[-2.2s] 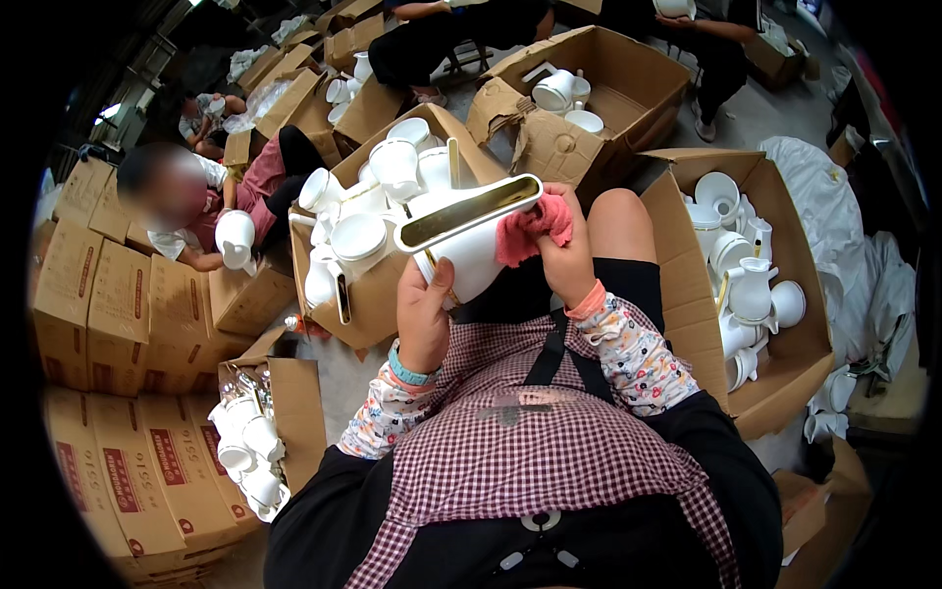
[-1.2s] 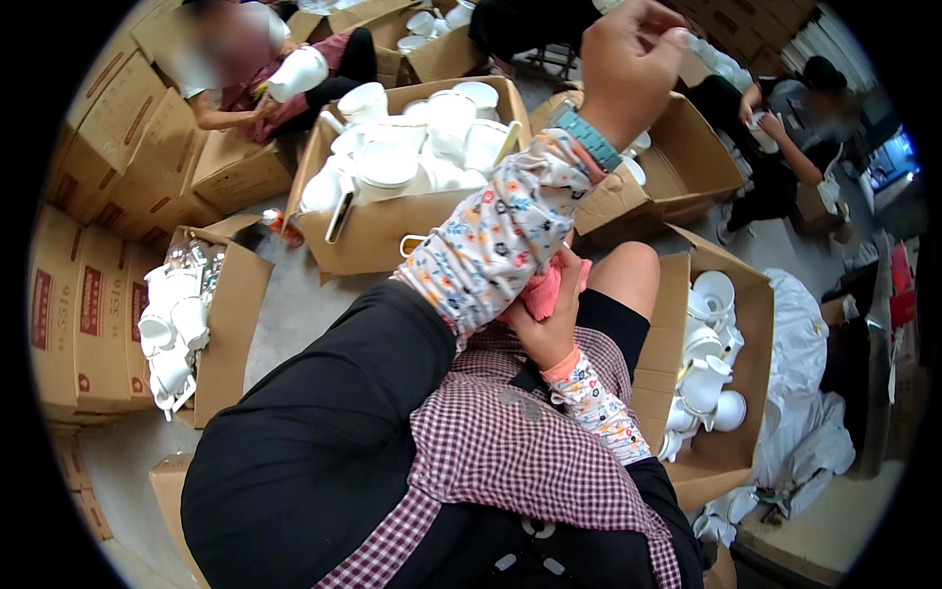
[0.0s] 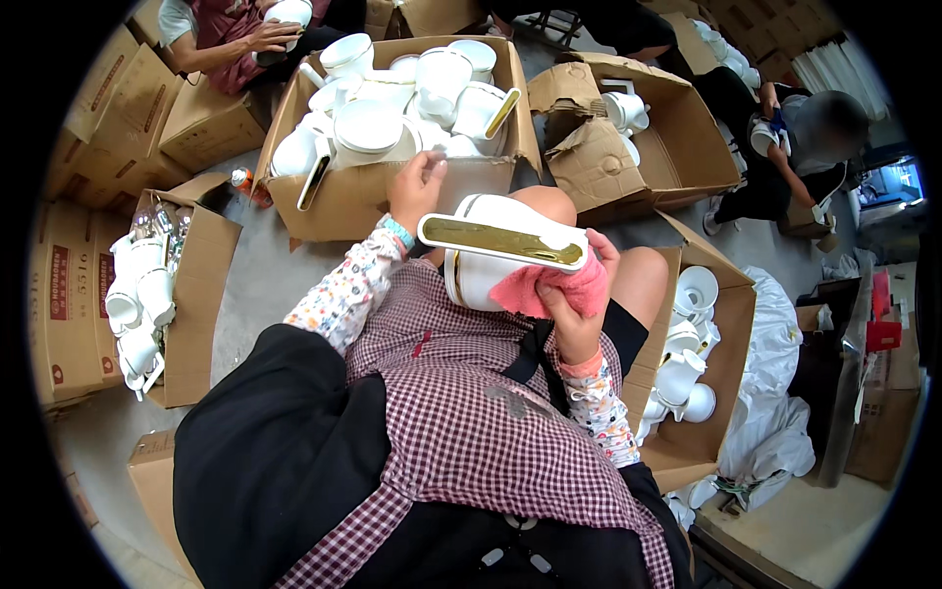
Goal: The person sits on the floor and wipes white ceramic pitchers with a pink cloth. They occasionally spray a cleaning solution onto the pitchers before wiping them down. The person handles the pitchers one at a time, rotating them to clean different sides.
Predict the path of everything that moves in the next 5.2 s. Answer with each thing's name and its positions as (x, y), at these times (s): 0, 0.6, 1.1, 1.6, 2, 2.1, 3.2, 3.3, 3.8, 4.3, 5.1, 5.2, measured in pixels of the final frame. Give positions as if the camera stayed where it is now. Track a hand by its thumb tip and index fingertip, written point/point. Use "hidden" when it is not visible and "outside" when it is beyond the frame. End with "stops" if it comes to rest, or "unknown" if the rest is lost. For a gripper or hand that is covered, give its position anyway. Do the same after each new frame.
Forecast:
white pitcher with gold trim: (500, 255) (511, 251) (500, 254) (490, 257) (484, 257) (495, 269) (497, 308) (491, 311) (466, 286) (494, 309) (505, 317) (505, 312)
pink cloth: (556, 289) (564, 286) (542, 293) (526, 281) (546, 273) (535, 279) (570, 293) (561, 305) (603, 336) (537, 368) (559, 370) (558, 378)
left hand: (440, 167)/(439, 160) (425, 134)/(439, 120) outside/(760, 2) outside outside outside (476, 299)/(496, 242) (471, 296)/(487, 245) (421, 279)/(429, 263) (460, 286)/(475, 278) (473, 292)/(502, 274) (465, 291)/(496, 273)
right hand: (541, 285)/(589, 236) (549, 284)/(599, 236) (503, 296)/(551, 244) (500, 287)/(542, 233) (512, 271)/(559, 226) (513, 276)/(563, 232) (562, 294)/(562, 231) (554, 302)/(562, 243) (593, 343)/(614, 313) (524, 359)/(540, 342) (535, 356)/(560, 337) (531, 375)/(552, 350)

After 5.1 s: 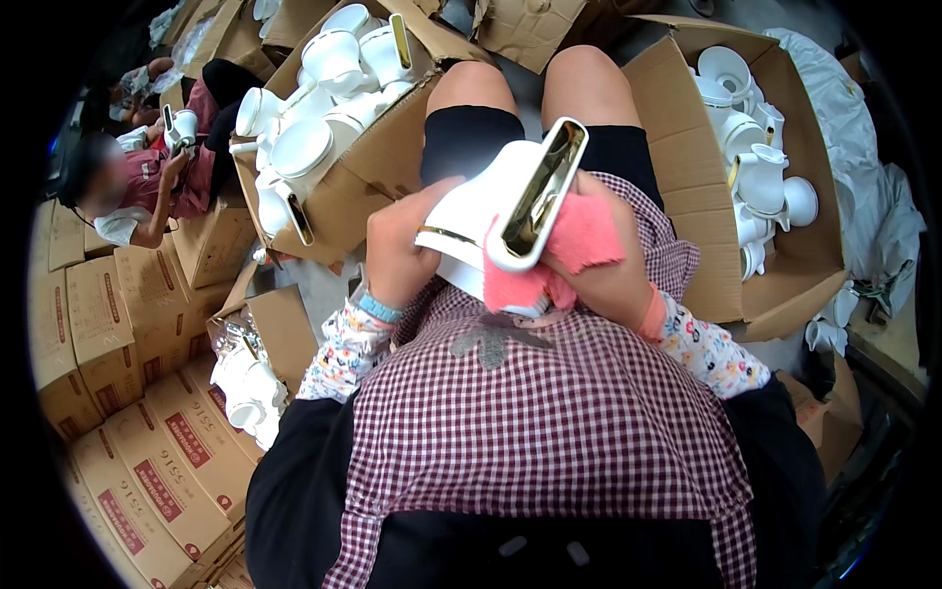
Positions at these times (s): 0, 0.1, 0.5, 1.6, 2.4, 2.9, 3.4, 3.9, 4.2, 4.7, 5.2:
white pitcher with gold trim: (493, 221) (490, 215) (492, 222) (505, 218) (516, 247) (516, 229) (519, 242) (490, 225) (533, 205) (461, 257) (470, 178)
pink cloth: (562, 250) (571, 258) (584, 232) (597, 203) (483, 173) (480, 151) (459, 129) (438, 141) (533, 100) (489, 237) (567, 123)
left hand: (446, 218)/(459, 183) (438, 221)/(453, 186) (448, 221)/(450, 185) (450, 210)/(472, 169) (500, 208)/(509, 170) (478, 225)/(480, 171) (467, 249)/(477, 186) (460, 172)/(468, 145) (466, 206)/(469, 160) (442, 163)/(463, 145) (376, 194)/(407, 148)
right hand: (524, 249)/(541, 212) (536, 271)/(547, 230) (553, 223)/(559, 198) (559, 181)/(549, 125) (582, 235)/(579, 212) (534, 181)/(542, 87) (523, 206)/(461, 89) (517, 205)/(463, 56) (523, 104)/(553, 21) (488, 253)/(389, 83) (550, 110)/(559, 21)

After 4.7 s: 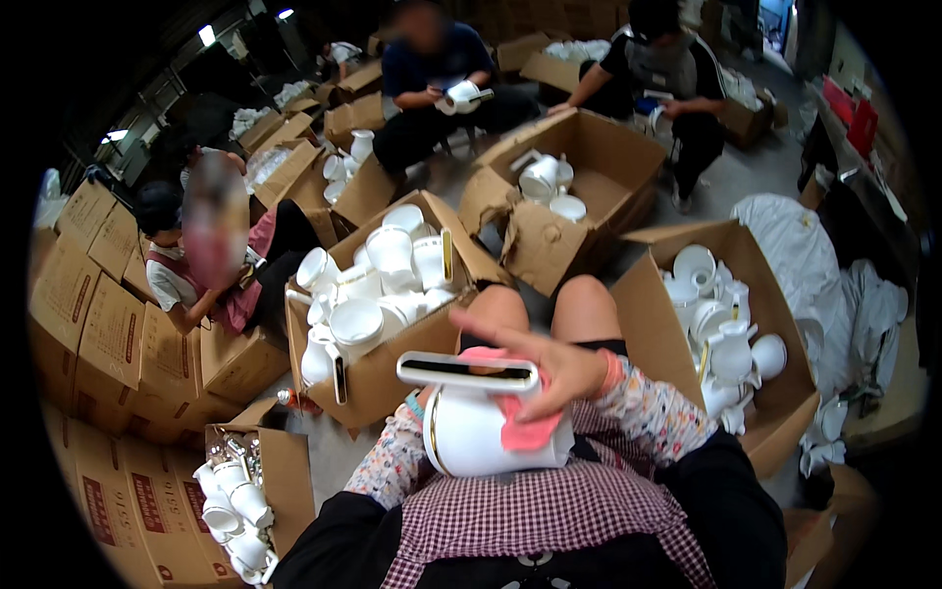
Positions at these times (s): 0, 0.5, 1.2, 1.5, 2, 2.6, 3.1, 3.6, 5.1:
white pitcher with gold trim: (489, 427) (502, 372) (477, 352) (480, 373) (475, 412) (479, 364) (458, 377) (470, 374) (455, 372)
pink cloth: (518, 405) (568, 337) (600, 322) (549, 343) (537, 457) (564, 387) (588, 356) (576, 346) (530, 387)
left hand: (476, 361)/(492, 350) (439, 372)/(458, 345) (408, 375)/(422, 340) (413, 377)/(437, 350) (417, 406)/(435, 391) (456, 410)/(430, 387) (405, 381)/(433, 367) (408, 375)/(435, 364) (434, 391)/(436, 377)
right hand: (517, 415)/(469, 302) (558, 329)/(567, 264) (614, 313)/(629, 267) (557, 375)/(536, 355) (534, 458)/(518, 434) (558, 360)/(550, 352) (586, 365)/(586, 350) (580, 332)/(593, 305) (542, 382)/(531, 367)

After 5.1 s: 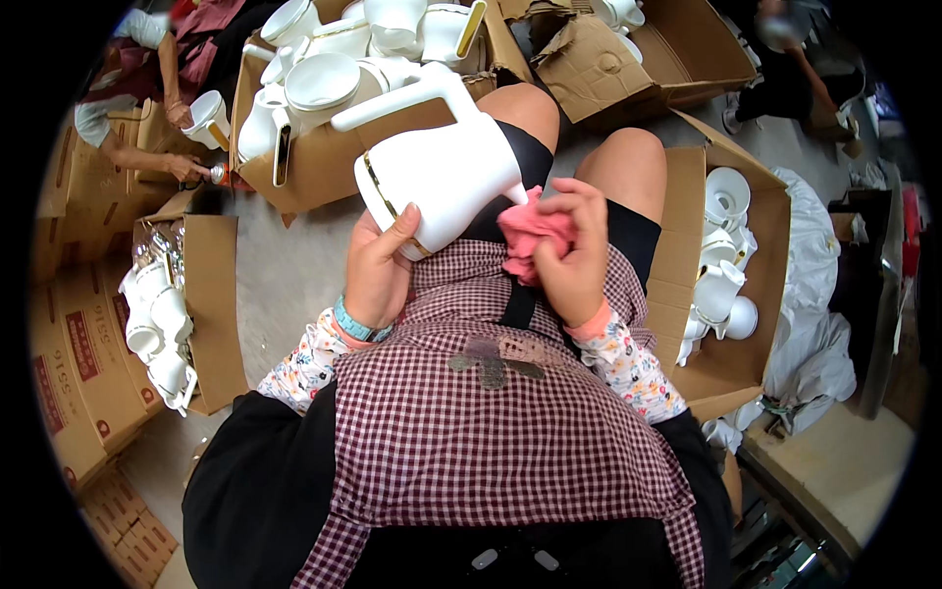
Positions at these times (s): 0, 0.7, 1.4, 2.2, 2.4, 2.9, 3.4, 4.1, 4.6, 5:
white pitcher with gold trim: (437, 180) (466, 208) (486, 214) (485, 215) (488, 220) (475, 205) (466, 205) (476, 210) (485, 199) (484, 202)
pink cloth: (533, 236) (527, 218) (538, 197) (580, 152) (571, 215) (573, 208) (548, 216) (540, 189) (549, 192) (550, 193)
left hand: (401, 201)/(408, 178) (422, 216)/(435, 183) (449, 242)/(462, 218) (481, 259)/(485, 238) (451, 245)/(464, 221) (420, 209)/(439, 187) (421, 214)/(436, 185) (456, 266)/(462, 255) (488, 255)/(491, 236) (495, 262)/(496, 232)
right hand: (550, 235)/(546, 210) (536, 212)/(552, 170) (546, 225)/(542, 190) (557, 186)/(540, 185) (581, 189)/(549, 178) (612, 202)/(559, 176) (552, 247)/(559, 186) (536, 191)/(529, 178) (546, 179)/(528, 166) (542, 190)/(532, 168)

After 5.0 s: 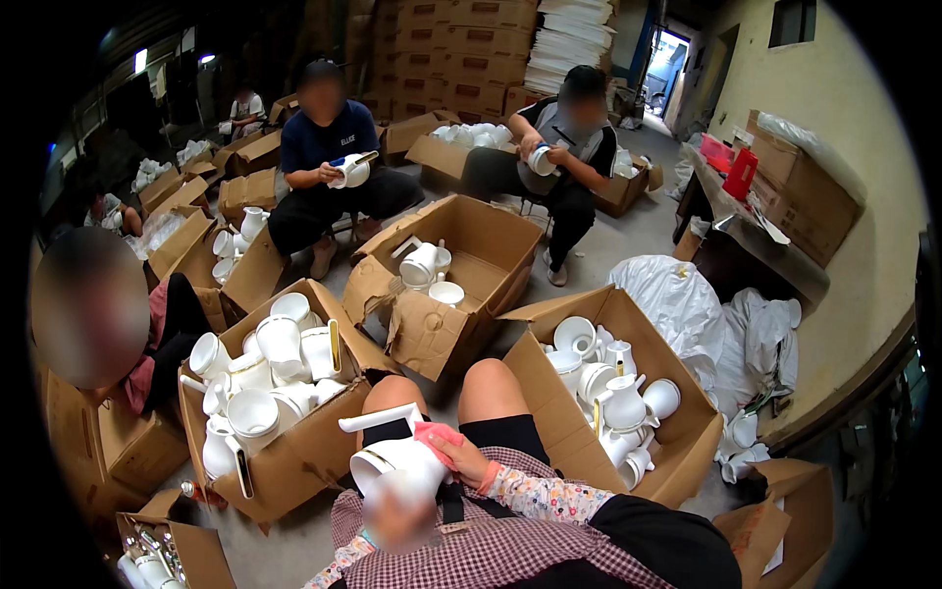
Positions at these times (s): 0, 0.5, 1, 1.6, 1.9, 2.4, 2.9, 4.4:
white pitcher with gold trim: (399, 467) (395, 468) (394, 466) (395, 464) (400, 462) (392, 456) (376, 442) (372, 447)
pink cloth: (439, 439) (424, 432) (424, 432) (439, 438) (437, 460) (428, 418) (434, 422) (440, 424)
left hand: (430, 502)/(416, 481) (424, 507)/(411, 472) (423, 507)/(410, 471) (419, 500)/(405, 468) (403, 496)/(395, 465) (420, 489)/(414, 476) (320, 422)/(348, 418) (327, 454)/(347, 437)
right hand: (430, 440)/(419, 430) (414, 436)/(406, 415) (416, 430)/(405, 420) (428, 443)/(423, 415) (427, 470)/(426, 413) (416, 409)/(407, 406) (425, 427)/(425, 376) (429, 446)/(439, 390)

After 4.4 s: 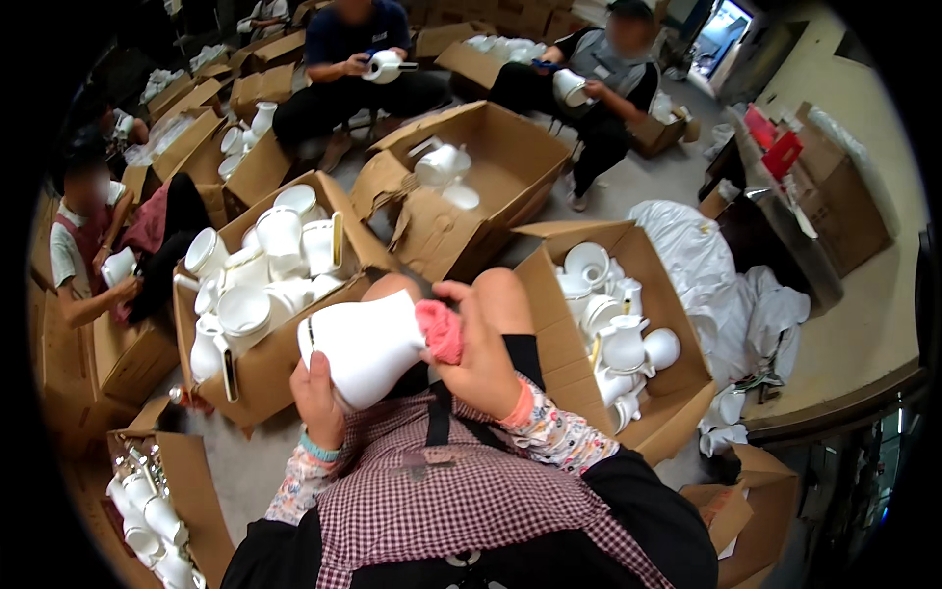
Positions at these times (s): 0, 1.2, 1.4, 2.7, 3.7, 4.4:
white pitcher with gold trim: (362, 348) (363, 335) (376, 345) (380, 383) stops
pink cloth: (439, 330) (452, 316) (445, 300) (462, 395) (454, 410) (455, 409)
left hand: (313, 353)/(337, 336) (294, 325)/(330, 310) (319, 327)/(356, 319) (376, 443)/(367, 397) (349, 414)/(362, 398) (350, 412)/(365, 399)
right hand: (424, 353)/(444, 292) (451, 337)/(467, 293) (430, 314)/(447, 271) (448, 370)/(429, 345) (449, 382)/(435, 360) (446, 381)/(435, 362)

